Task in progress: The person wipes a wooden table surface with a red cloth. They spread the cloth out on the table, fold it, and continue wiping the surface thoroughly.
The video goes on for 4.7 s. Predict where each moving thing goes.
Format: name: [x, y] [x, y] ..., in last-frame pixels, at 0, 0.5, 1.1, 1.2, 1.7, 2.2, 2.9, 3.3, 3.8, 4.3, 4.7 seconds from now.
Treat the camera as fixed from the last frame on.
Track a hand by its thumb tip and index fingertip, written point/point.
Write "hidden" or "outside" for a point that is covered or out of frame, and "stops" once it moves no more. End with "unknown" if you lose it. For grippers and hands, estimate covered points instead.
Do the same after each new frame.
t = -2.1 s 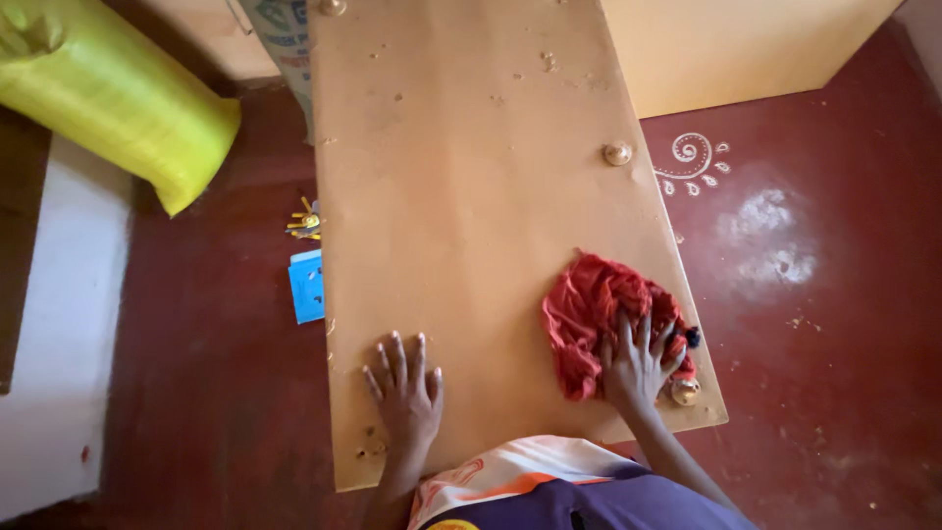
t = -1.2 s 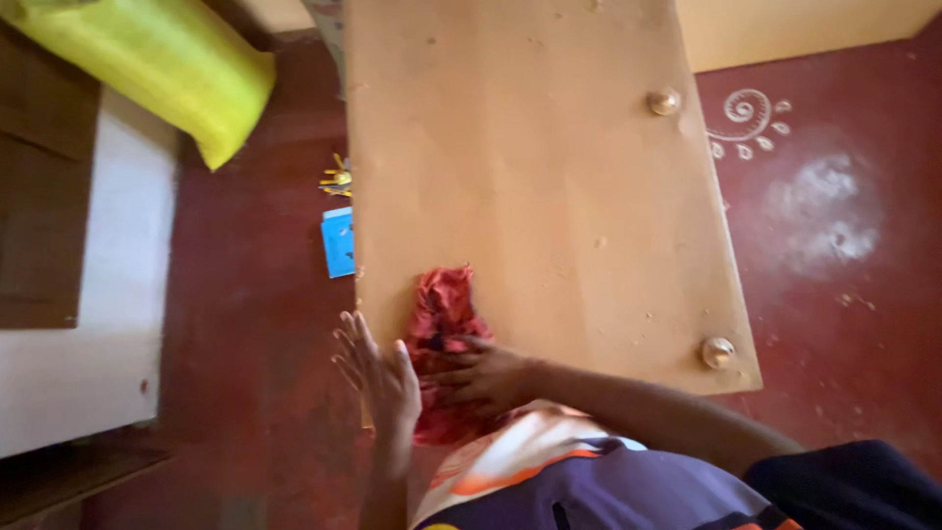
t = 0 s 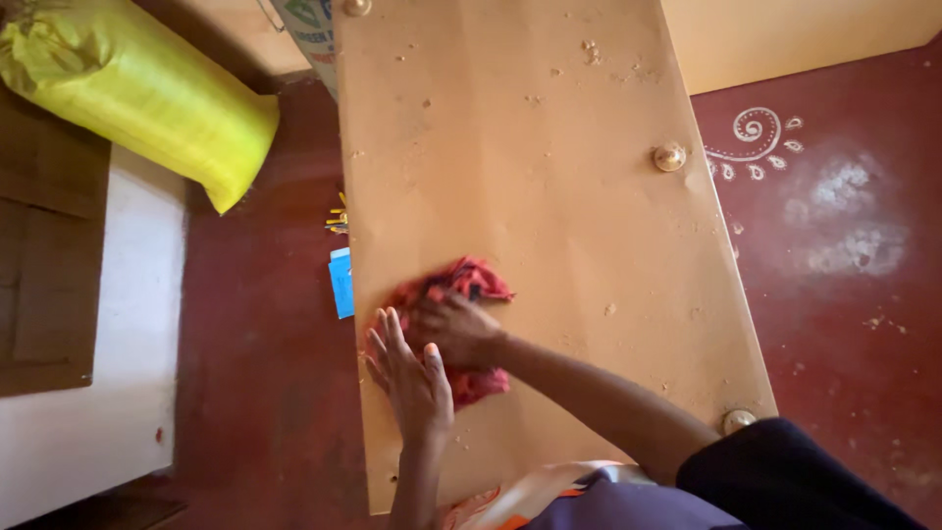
red cloth: [453, 324] [644, 288] [526, 334] [524, 334] [619, 203] [392, 216] [607, 184] [417, 233] [438, 93] [577, 125] [580, 37]
left hand: [434, 343]/[387, 312] [451, 348]/[410, 311] [460, 352]/[430, 314] [454, 351]/[423, 313] [399, 359]/[359, 333] [399, 340]/[359, 315] [414, 334]/[371, 305] [391, 331]/[348, 311] [440, 270]/[403, 239] [452, 221]/[417, 192] [456, 214]/[423, 184]
right hand: [432, 353]/[413, 330] [637, 299]/[651, 269] [496, 400]/[495, 352] [504, 391]/[501, 347] [590, 214]/[615, 186] [386, 261]/[374, 231] [594, 203]/[598, 175] [415, 279]/[401, 250] [447, 115]/[433, 89] [570, 146]/[587, 127] [554, 36]/[581, 17]

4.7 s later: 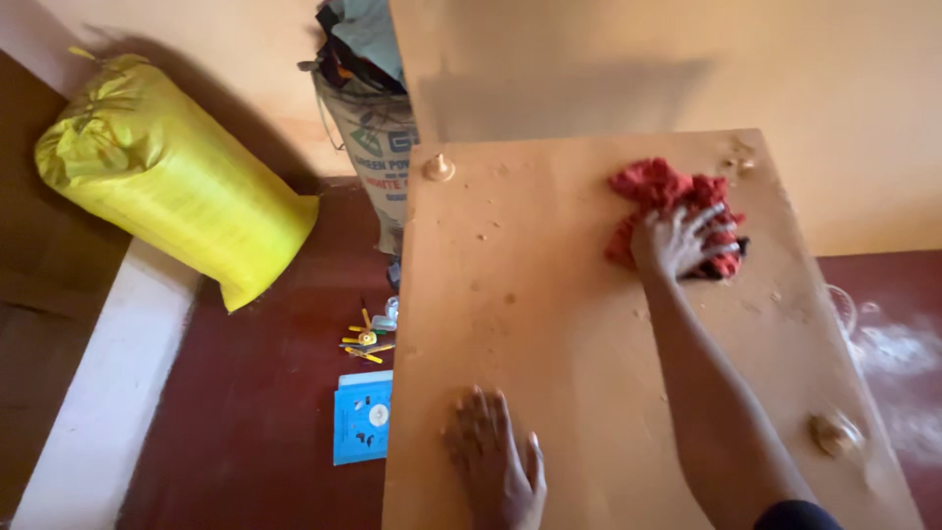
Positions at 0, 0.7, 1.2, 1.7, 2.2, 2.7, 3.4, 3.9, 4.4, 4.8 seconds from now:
red cloth: [677, 215] [674, 181] [700, 345] outside outside [712, 475] outside outside [785, 476] outside
left hand: [528, 428]/[491, 386] [519, 424]/[489, 380] [517, 410]/[486, 375] outside outside outside outside outside outside outside
right hand: [647, 210]/[679, 195] [653, 175]/[668, 155] [689, 370]/[717, 342] outside outside/[831, 527] [678, 488]/[693, 451] outside outside [690, 460]/[713, 426] outside

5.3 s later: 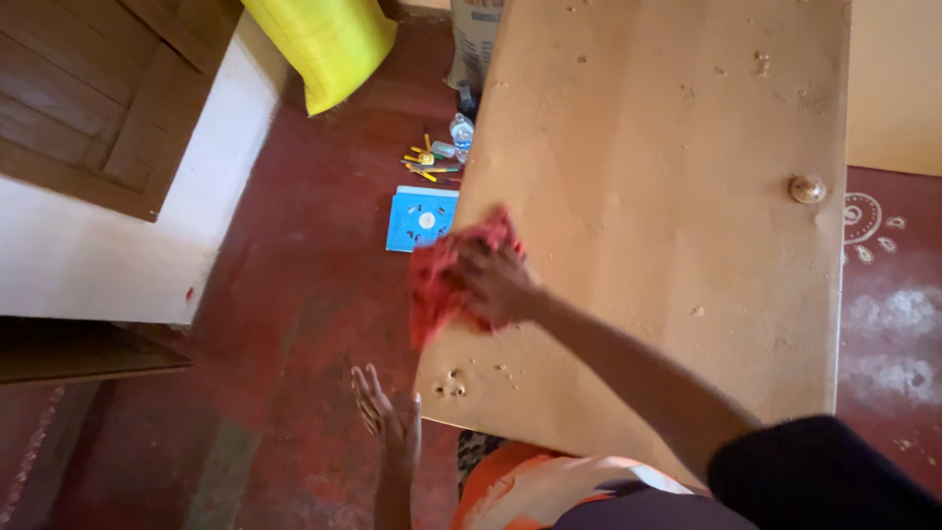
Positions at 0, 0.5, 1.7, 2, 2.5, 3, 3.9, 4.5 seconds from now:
red cloth: [462, 274] [550, 261] [646, 196] [770, 305] [682, 353] [489, 328] [754, 333] [813, 475]
left hand: [417, 394]/[366, 367] [429, 374]/[383, 342] [440, 329]/[414, 323] [439, 327]/[414, 323] [437, 330]/[411, 330] [431, 329]/[411, 332] [425, 320]/[398, 315] [432, 328]/[403, 321]
right hand: [466, 307]/[448, 278] [557, 303]/[545, 257] [630, 214]/[650, 184] [761, 321]/[791, 304] [634, 412]/[647, 381] [484, 406]/[469, 374] [766, 375]/[790, 343] [810, 525]/[837, 506]

